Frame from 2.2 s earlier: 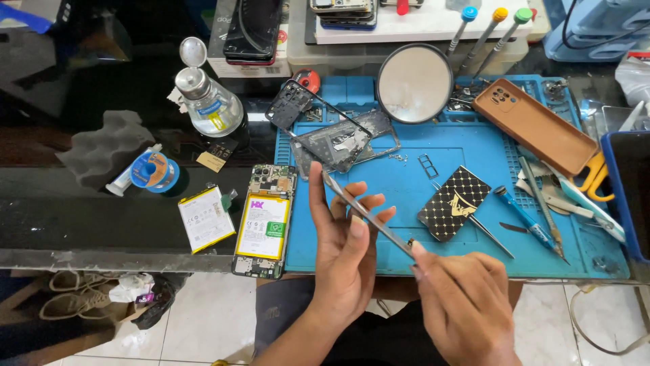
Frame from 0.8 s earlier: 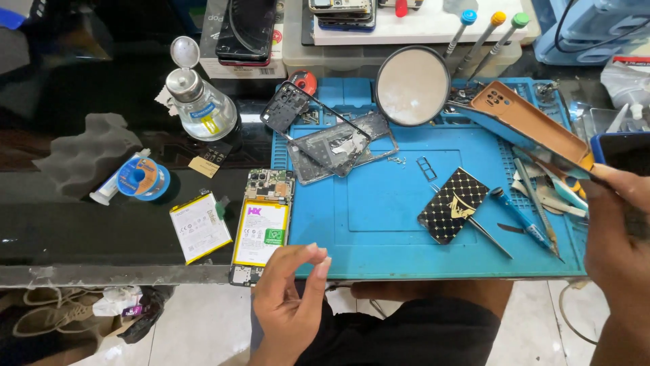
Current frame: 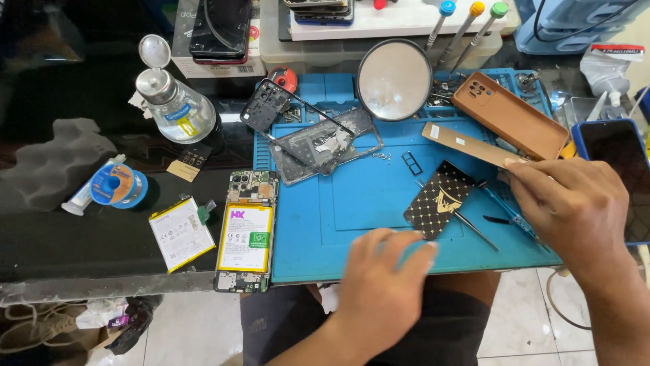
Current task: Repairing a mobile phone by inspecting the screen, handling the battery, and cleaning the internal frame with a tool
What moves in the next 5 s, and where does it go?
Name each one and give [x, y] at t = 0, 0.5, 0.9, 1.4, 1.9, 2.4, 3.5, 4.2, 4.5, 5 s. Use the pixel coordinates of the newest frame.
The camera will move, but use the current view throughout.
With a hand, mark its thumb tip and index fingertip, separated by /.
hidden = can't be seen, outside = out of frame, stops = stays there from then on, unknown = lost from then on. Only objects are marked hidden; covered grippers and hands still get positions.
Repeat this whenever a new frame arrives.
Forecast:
phone screen panel with copper back: [475, 148] [477, 142] [478, 141] [475, 143] [479, 147] [479, 145] [460, 166] [457, 172] stops
black and gold patterned card: [439, 199] [439, 199] [453, 205] [476, 235] [521, 216] hidden hidden [510, 234] stops
metal tweezers: [462, 219] [439, 211] [423, 206] [456, 218] [463, 221] [466, 217] [461, 214] [557, 165] [557, 171] [539, 183]
blue glue tube: [513, 215] [513, 215] [513, 215] [563, 245] [551, 229] stops
left hand: [415, 261]/[431, 243] [480, 238]/[480, 245] [514, 228]/[516, 220] [538, 232]/[533, 189] [555, 266]/[523, 214] [597, 274]/[557, 192] [319, 258]/[323, 247] [270, 242]/[222, 211] [285, 252]/[233, 217] [277, 246]/[246, 219]
right hand: [510, 171]/[514, 168] [518, 160]/[517, 156] [521, 163]/[518, 156] [517, 167]/[514, 157] [513, 174]/[512, 162] [513, 170]/[512, 159] [473, 216]/[471, 199] [555, 166]/[548, 160] [564, 179]/[564, 166] [546, 193]/[549, 178]

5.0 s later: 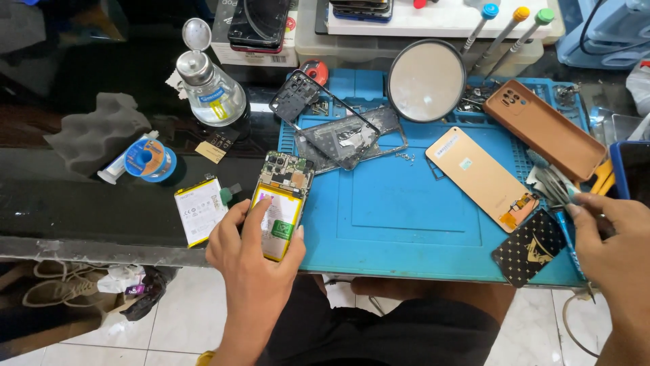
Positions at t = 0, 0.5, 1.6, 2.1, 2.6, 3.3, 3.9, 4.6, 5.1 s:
metal tweezers: [569, 198] [582, 213] stops
opened phone chassis: [276, 211] [380, 218] [401, 251] [390, 245] [396, 266] [401, 246] [395, 254] [386, 261] [383, 264]
yellow-edged battery with pink HX logo: [273, 221] [370, 235] [403, 270] [393, 265] [395, 283] [399, 260] [400, 273] [391, 282] [386, 283]
left hand: [295, 232]/[268, 202] [391, 252]/[352, 216] [397, 264]/[397, 237] [366, 236]/[373, 233] [369, 233]/[375, 234] [381, 249]/[361, 188] [380, 234]/[383, 231] [354, 245]/[386, 224] [350, 249]/[375, 240]
right hand: [575, 209]/[580, 194] [420, 250]/[438, 230] [423, 235]/[439, 214] [414, 270]/[412, 239] [403, 305]/[424, 272] [412, 269]/[424, 248] [419, 291]/[419, 248] [418, 254]/[428, 241] [420, 248]/[422, 247]

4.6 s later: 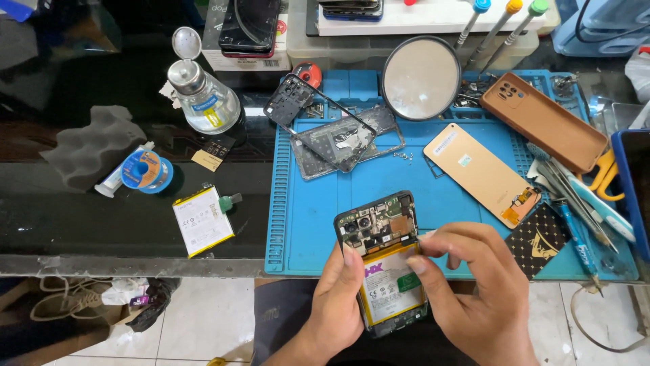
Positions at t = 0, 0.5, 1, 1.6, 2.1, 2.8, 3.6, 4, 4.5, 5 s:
opened phone chassis: [384, 264] [383, 267] [378, 262] [360, 245] [238, 252] [278, 272] [376, 274] [379, 273] [390, 263] [373, 235]
yellow-edged battery with pink HX logo: [390, 286] [386, 286] [380, 283] [368, 286] [383, 198] [304, 210] stops
left hand: [351, 250]/[383, 226] [348, 253]/[374, 242] [343, 248]/[370, 230] [324, 224]/[375, 216] [168, 249]/[226, 205] [258, 245]/[242, 206] [364, 224]/[433, 258] [339, 219]/[409, 227] [394, 244]/[392, 212] [374, 217]/[359, 187]
right hand: [416, 256]/[425, 242] [418, 249]/[420, 249] [392, 262]/[393, 247] [382, 289]/[397, 268] [393, 182]/[402, 167] [301, 206]/[307, 173] [441, 239]/[435, 209] [442, 223]/[435, 225] [489, 220]/[485, 186] [616, 267]/[617, 251]

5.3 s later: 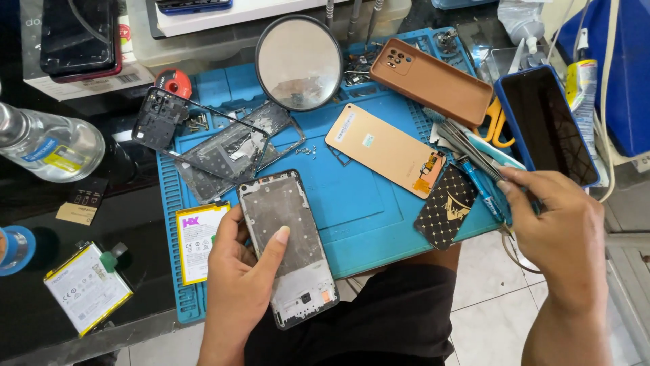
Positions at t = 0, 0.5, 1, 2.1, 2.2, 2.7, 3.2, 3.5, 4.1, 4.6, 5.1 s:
green-handled scalpel: [481, 160] [482, 152] [555, 139] [402, 300] [400, 302] [392, 300] [373, 309] [368, 310] [363, 311] stops
left hand: [283, 231]/[262, 202] [285, 232]/[266, 200] [284, 234]/[251, 197] [277, 238]/[239, 197] [276, 238]/[236, 199] [276, 239]/[237, 199] [283, 238]/[235, 192] [281, 239]/[235, 194] [282, 241]/[241, 195] stops
right hand: [507, 185]/[503, 168] [490, 176]/[498, 176] [534, 167]/[539, 146] [351, 275]/[354, 269] [349, 273]/[352, 270] [345, 273]/[346, 269] [333, 272]/[342, 282] [334, 276]/[345, 288] [331, 275]/[341, 291] stops

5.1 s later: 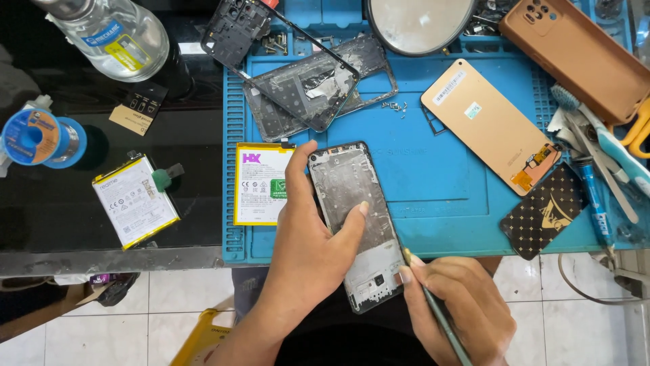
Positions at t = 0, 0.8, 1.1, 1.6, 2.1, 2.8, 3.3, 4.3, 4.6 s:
green-handled scalpel: [436, 310] [438, 302] [436, 300] [437, 304] [444, 302] [442, 299] [446, 302] [442, 298] [440, 298]
right hand: [406, 262]/[419, 283] [406, 254]/[417, 270] [406, 254]/[416, 269] [408, 256]/[417, 267] [409, 256]/[420, 260] stops

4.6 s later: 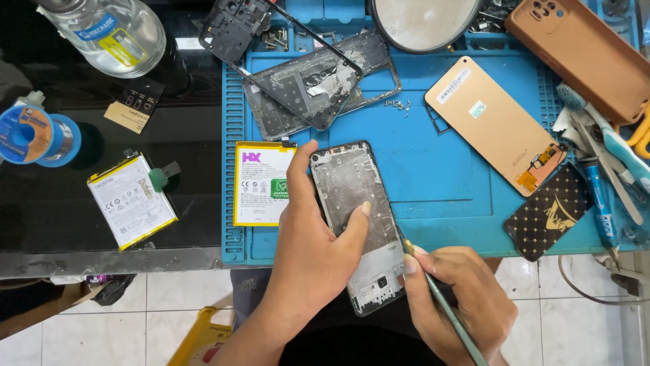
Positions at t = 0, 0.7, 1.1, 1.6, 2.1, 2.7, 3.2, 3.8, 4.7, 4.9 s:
opened phone chassis: [359, 228] [360, 228] [359, 229] [359, 229] [360, 229] [360, 228] [362, 229] [361, 234] [331, 240] [320, 230]
green-handled scalpel: [443, 301] [442, 302] [442, 303] [441, 299] [442, 299] [439, 293] [444, 301] [450, 253] [583, 329] [536, 321]
left hand: [360, 207]/[318, 143] [362, 206]/[318, 143] [363, 207]/[319, 144] [362, 205]/[318, 143] [363, 206]/[319, 143] [362, 207]/[320, 144] [362, 207]/[320, 144] [365, 224]/[309, 152] [306, 227]/[319, 156] [328, 225]/[314, 168]
right hand: [412, 254]/[420, 260] [413, 254]/[420, 263] [412, 256]/[423, 269] [407, 254]/[418, 260] [408, 254]/[422, 267] [406, 247]/[416, 255] [413, 255]/[423, 267] [401, 224]/[414, 205] [600, 312]/[555, 222] [505, 270]/[503, 239]

